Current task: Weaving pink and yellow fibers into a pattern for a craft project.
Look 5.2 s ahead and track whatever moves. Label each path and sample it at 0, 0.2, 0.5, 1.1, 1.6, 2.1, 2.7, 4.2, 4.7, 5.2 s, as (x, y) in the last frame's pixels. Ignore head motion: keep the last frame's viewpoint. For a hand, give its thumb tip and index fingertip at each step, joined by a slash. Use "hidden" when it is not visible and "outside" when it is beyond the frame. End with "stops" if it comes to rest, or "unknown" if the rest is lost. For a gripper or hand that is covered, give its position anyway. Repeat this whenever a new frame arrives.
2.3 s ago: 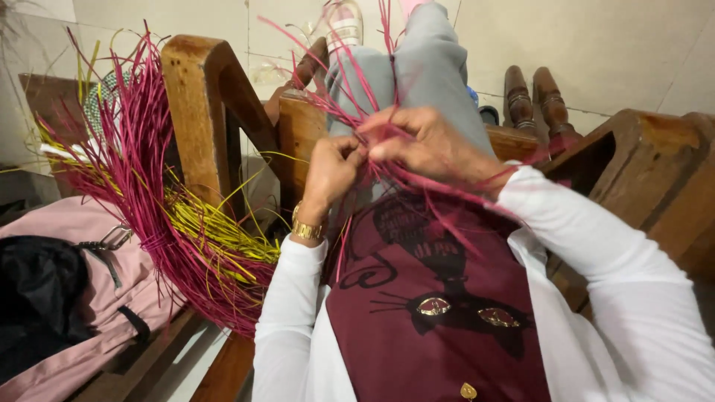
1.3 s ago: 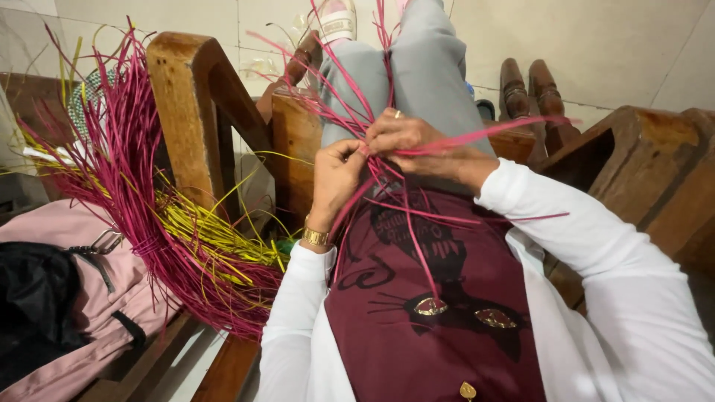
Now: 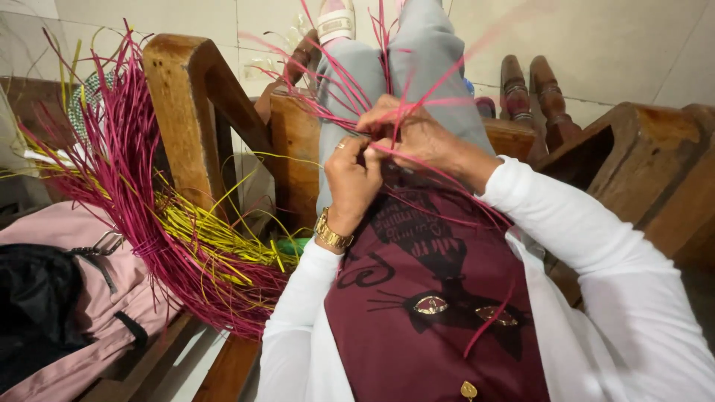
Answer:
pink woven fiber piece: (382, 151) (385, 147) (376, 143) (372, 150) (362, 149) (363, 153) (359, 151) (356, 161) stops
left hand: (369, 147)/(374, 146) (374, 149)/(376, 145) (373, 143)/(376, 145) (367, 146)/(373, 145) (344, 151)/(347, 150) (355, 151)/(360, 152) (343, 146)/(347, 150) (349, 143)/(349, 149) (350, 140)/(345, 152) (349, 139)/(344, 153)
right hand: (366, 151)/(362, 138) (363, 116)/(372, 129) (373, 135)/(370, 120) (374, 154)/(370, 161) (372, 130)/(366, 128) (374, 184)/(365, 187) (369, 181)/(363, 184) (368, 159)/(372, 157) stops

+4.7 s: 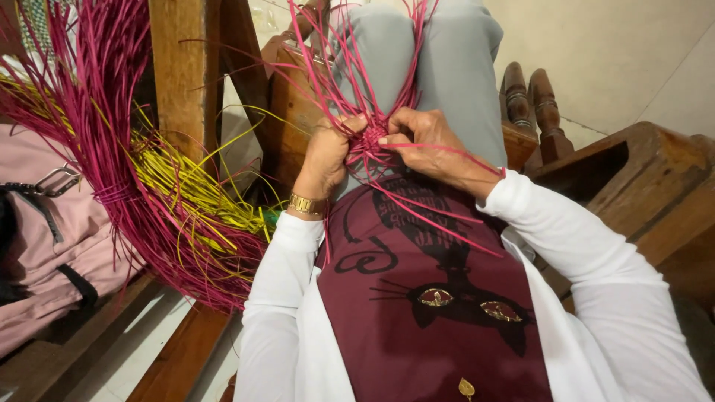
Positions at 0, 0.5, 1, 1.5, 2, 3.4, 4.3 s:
pink woven fiber piece: (370, 138) (370, 138) (373, 137) (377, 133) (383, 114) (385, 123) (397, 138)
left hand: (369, 113)/(361, 125) (368, 111)/(359, 126) (369, 113)/(363, 126) (364, 124)/(369, 148) (374, 115)/(374, 115) (379, 110)/(384, 117) (386, 122)/(382, 129)
right hand: (385, 136)/(391, 139) (388, 133)/(390, 139) (392, 127)/(386, 121) (389, 159)/(369, 173) (401, 163)/(404, 158) (397, 150)/(399, 152) (321, 62)/(354, 83)

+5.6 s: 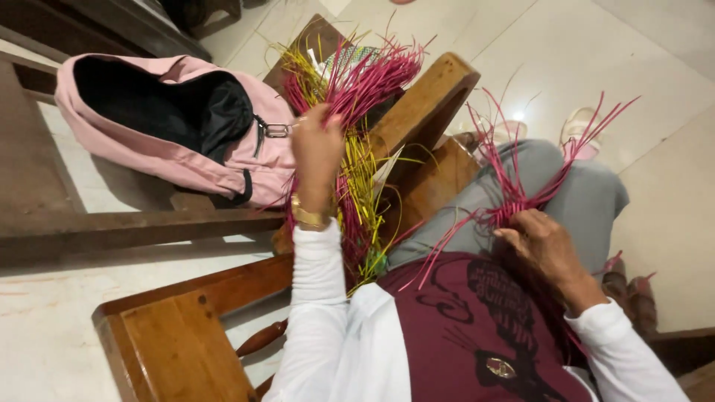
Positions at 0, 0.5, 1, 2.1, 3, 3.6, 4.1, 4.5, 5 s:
single pink fiber strand: hidden hidden hidden (555, 198) (525, 216) (577, 206) (544, 207) (518, 208) (603, 210)
left hand: (343, 119)/(335, 108) (338, 151)/(333, 145) (337, 155)/(334, 150) (539, 206)/(551, 199) (512, 214)/(518, 221) (515, 220)/(525, 219) (459, 192)/(462, 187) (501, 212)/(512, 210) (519, 249)/(523, 257)
right hand: (498, 233)/(514, 229) (450, 176)/(454, 170) (357, 126)/(355, 127) (561, 206)/(555, 202) (558, 239)/(536, 213) (646, 186)/(640, 186) (671, 171)/(669, 174) (539, 208)/(533, 214) unknown

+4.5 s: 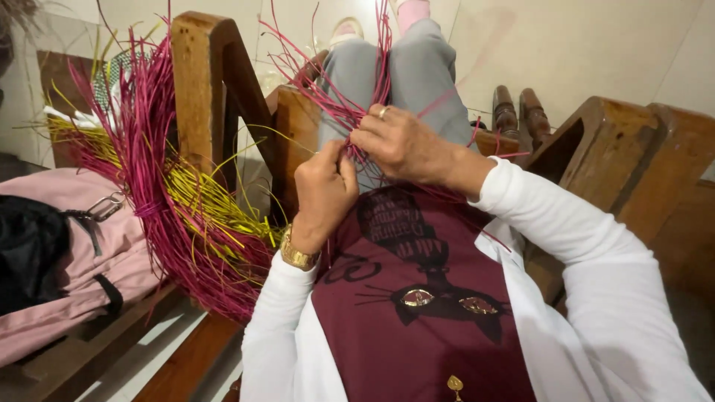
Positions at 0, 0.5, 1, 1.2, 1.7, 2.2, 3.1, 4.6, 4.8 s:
single pink fiber strand: (349, 145) (400, 110) (351, 127) (341, 151) (364, 130) (376, 93) (397, 23) (394, 46) (388, 76)
left hand: (341, 157)/(348, 149) (354, 202)/(367, 202) (319, 178)/(327, 176) (334, 158)/(341, 158) (333, 186)/(340, 194) (257, 290)/(239, 171) (383, 320)/(380, 335) (401, 390)/(428, 358) (401, 297)/(412, 262)

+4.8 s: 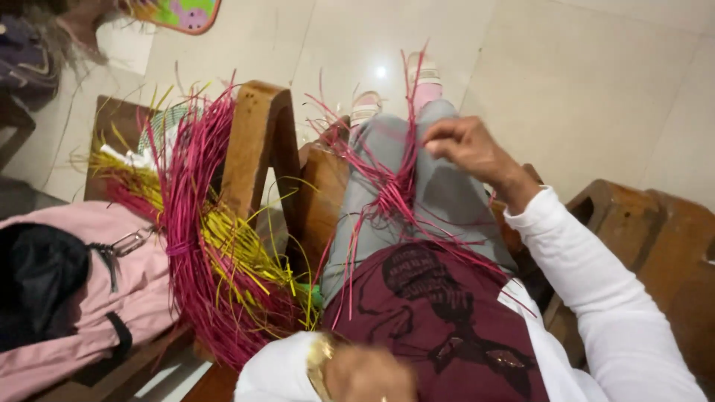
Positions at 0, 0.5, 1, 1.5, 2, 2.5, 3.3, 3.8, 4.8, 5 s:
single pink fiber strand: (422, 143) (401, 171) (435, 99) (357, 78) (374, 154) (419, 160) (460, 170) hidden hidden hidden
left hand: (444, 342)/(454, 308) (382, 192)/(382, 188) (320, 155)/(327, 155) (323, 114)/(328, 112) (281, 121)/(291, 131) (375, 175)/(372, 179) (387, 183)/(384, 189) (375, 191)/(376, 200) (381, 195)/(382, 200) (386, 199)/(382, 202)
right hand: (428, 143)/(422, 140) (409, 173)/(407, 164) (462, 100)/(465, 103) (405, 161)/(408, 168) (424, 140)/(425, 148) (442, 144)/(437, 137) (403, 192)/(393, 184) (384, 205)/(374, 205) (393, 191)/(385, 192) (390, 188)/(392, 186)

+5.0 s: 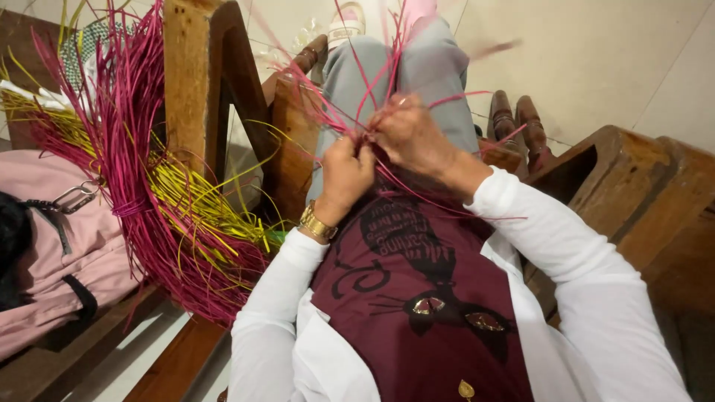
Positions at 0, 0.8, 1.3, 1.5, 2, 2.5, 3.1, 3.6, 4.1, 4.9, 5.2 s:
pink woven fiber piece: (370, 142) (366, 148) (355, 159) (361, 159) (360, 160) (367, 161) (369, 158) (365, 161) (368, 155) (366, 160) (364, 173)
left hand: (366, 147)/(362, 150) (357, 142)/(358, 150) (344, 155)/(353, 155) (351, 156)/(358, 156) (352, 157)/(359, 158) (358, 156)/(364, 156) (357, 150)/(365, 149) (353, 154)/(362, 156) (356, 146)/(362, 145) (210, 151)/(184, 131) (76, 222)/(78, 205)
right hand: (371, 136)/(373, 134) (369, 160)/(372, 162) (358, 152)/(362, 147) (366, 153)/(364, 150) (362, 154)/(348, 148) (365, 149)/(365, 157) (366, 146)/(359, 143) (365, 156)/(361, 162) (364, 171)/(376, 162) (375, 173)/(384, 164) (372, 149)/(377, 144)

